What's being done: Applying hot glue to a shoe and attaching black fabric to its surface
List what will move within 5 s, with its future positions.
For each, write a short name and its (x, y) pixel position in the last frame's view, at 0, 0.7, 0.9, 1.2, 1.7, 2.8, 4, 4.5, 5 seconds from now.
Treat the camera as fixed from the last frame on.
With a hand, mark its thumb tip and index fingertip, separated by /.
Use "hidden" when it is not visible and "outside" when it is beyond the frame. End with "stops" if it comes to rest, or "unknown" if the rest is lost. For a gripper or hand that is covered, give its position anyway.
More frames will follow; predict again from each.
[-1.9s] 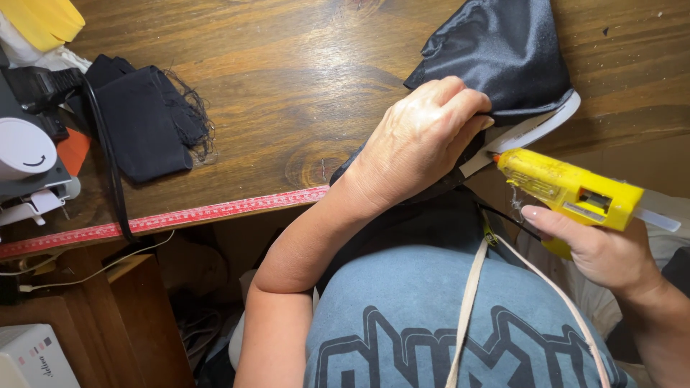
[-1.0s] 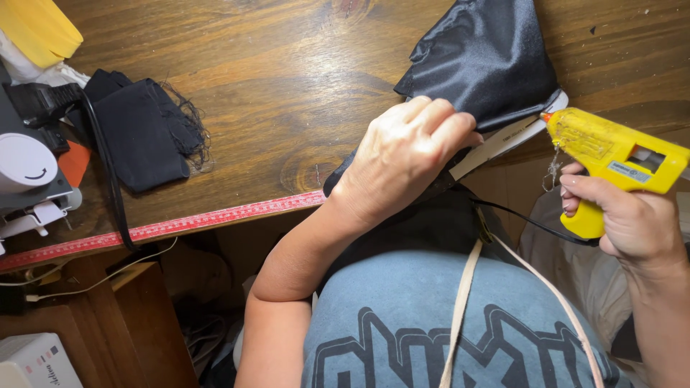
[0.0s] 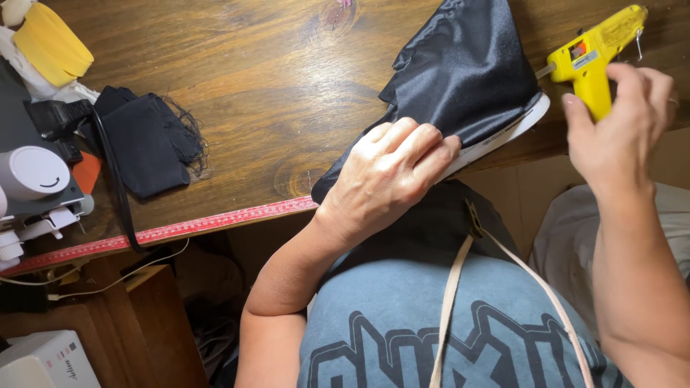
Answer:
left hand: (445, 150)/(451, 143) (450, 149)/(458, 150) (451, 159)/(447, 166) (448, 161)/(444, 172) (447, 168)/(446, 168) (448, 177)/(442, 173) (462, 173)/(461, 155) (461, 170)/(461, 164) (457, 173)/(452, 176)
right hand: (571, 101)/(611, 71) (532, 119)/(517, 118) (531, 120)/(515, 122) (524, 124)/(507, 125) (510, 134)/(488, 134) (480, 183)/(459, 168) (477, 184)/(490, 130) (485, 179)/(519, 140) (481, 187)/(513, 150)

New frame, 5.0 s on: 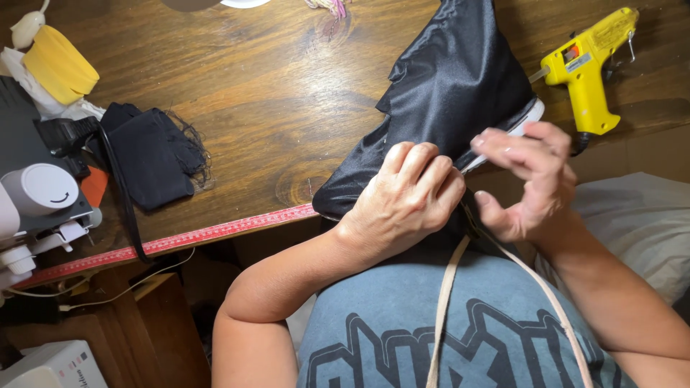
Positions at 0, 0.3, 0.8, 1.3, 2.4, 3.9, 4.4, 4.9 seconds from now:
yellow hot glue gun: (585, 60) (585, 60) (585, 60) (585, 60) (585, 60) (585, 60) (593, 47) (553, 151)
shoe covered in black satin fabric: (451, 97) (452, 98) (446, 105) (444, 111) (439, 122) (441, 131) (434, 131) (443, 130)
left hand: (452, 180)/(448, 182) (447, 217)/(422, 162) (401, 201)/(401, 176) (380, 193)/(385, 170) (396, 234)/(379, 200) (366, 213)/(378, 214) (362, 210)/(375, 208) (382, 191)/(381, 188)
right hand: (476, 192)/(506, 156) (479, 195)/(508, 164) (434, 188)/(467, 186) (429, 196)/(447, 192) (420, 211)/(425, 213) (438, 198)/(449, 189) (571, 70)/(623, 39) (630, 109)/(628, 106)

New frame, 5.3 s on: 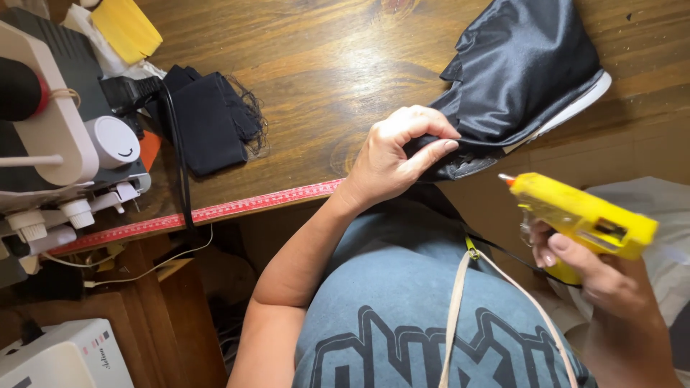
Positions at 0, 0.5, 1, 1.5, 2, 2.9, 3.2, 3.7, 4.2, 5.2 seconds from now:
yellow hot glue gun: (582, 218) (587, 187) (583, 188) (578, 193) (542, 215) (531, 222) (546, 218) (567, 205) (585, 191) hidden
shoe covered in black satin fabric: (520, 81) (506, 87) (505, 84) (502, 86) (497, 87) (493, 86) (494, 87) (497, 86) (498, 85) (517, 85)
left hand: (454, 145)/(454, 139) (449, 139)/(449, 134) (448, 137)/(448, 132) (447, 138)/(447, 133) (445, 139)/(445, 135) (445, 140)/(446, 136) (443, 139)/(445, 136) (444, 140)/(444, 136) (444, 140)/(444, 136) (455, 171)/(455, 174)
right hand: (553, 242)/(543, 210) (561, 201)/(558, 190) (557, 209)/(555, 197) (552, 214)/(543, 211) (514, 234)/(519, 229) (507, 243)/(510, 250) (519, 235)/(525, 241) (540, 220)/(551, 212) (554, 204)/(555, 203) unknown

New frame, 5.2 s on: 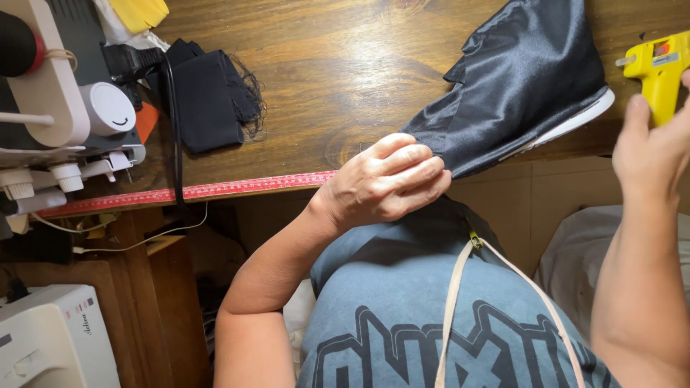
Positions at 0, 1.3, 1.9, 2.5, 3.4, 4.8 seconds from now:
shoe covered in black satin fabric: (515, 92) (509, 99) (506, 98) stops
left hand: (444, 173)/(444, 176) (430, 178)/(432, 181) (423, 178)/(427, 177) (422, 179)/(427, 180) (420, 182)/(429, 177) (421, 186)/(431, 180)

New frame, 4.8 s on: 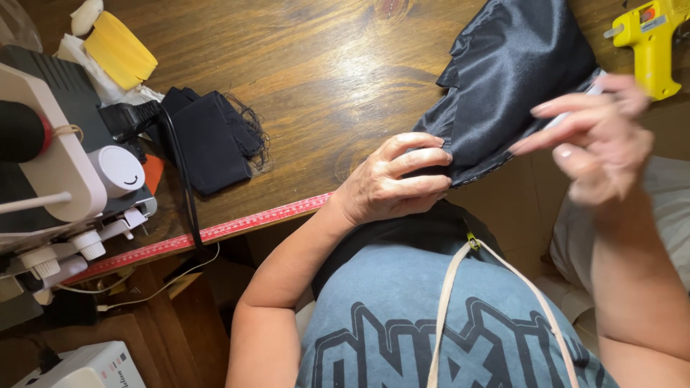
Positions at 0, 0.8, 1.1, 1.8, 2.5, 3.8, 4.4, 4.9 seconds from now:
shoe covered in black satin fabric: (507, 95) (549, 74) (559, 66) (586, 46) (582, 39) (479, 99) (458, 133) (458, 120)
left hand: (440, 191)/(448, 184) (448, 192)/(444, 192) (448, 192)/(455, 187) (544, 217)/(550, 124) (551, 209)/(560, 117) (422, 172)/(411, 129) (400, 135)/(382, 132) (413, 120)/(406, 114)
right hand: (559, 153)/(528, 152) (536, 172)/(514, 140) (564, 156)/(531, 136) (596, 120)/(584, 88) (564, 111)/(583, 90) (478, 121)/(477, 115) (429, 109)/(410, 103) (435, 29)/(424, 39)

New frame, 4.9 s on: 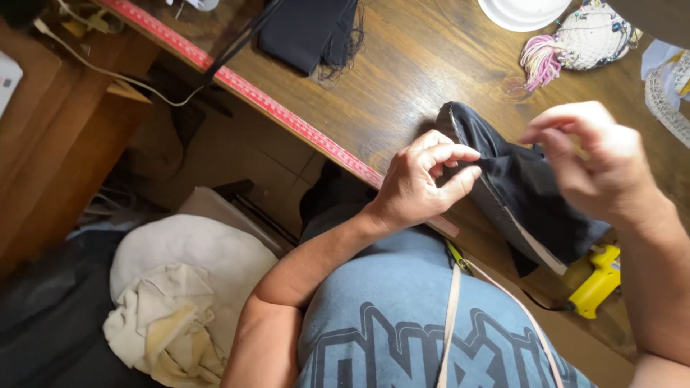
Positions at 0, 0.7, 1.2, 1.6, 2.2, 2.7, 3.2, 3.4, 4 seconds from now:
shoe covered in black satin fabric: (523, 194) (588, 192) (588, 192) (588, 192) (588, 192) (588, 192) (588, 192) (588, 192) (580, 181)
left hand: (474, 168)/(477, 159) (389, 114)/(394, 150) (411, 171)/(410, 165) (424, 230)/(437, 213) (394, 219)/(393, 204) (387, 215)/(380, 215) (315, 159)/(306, 144) (421, 171)/(422, 162) (481, 162)/(476, 162)
right hand: (549, 131)/(537, 130) (511, 222)/(520, 183) (416, 201)/(411, 212) (437, 207)/(446, 230) (404, 209)/(407, 209) (383, 211)/(384, 211) (447, 247)/(445, 239) (512, 192)/(521, 183) (507, 172)/(508, 149)

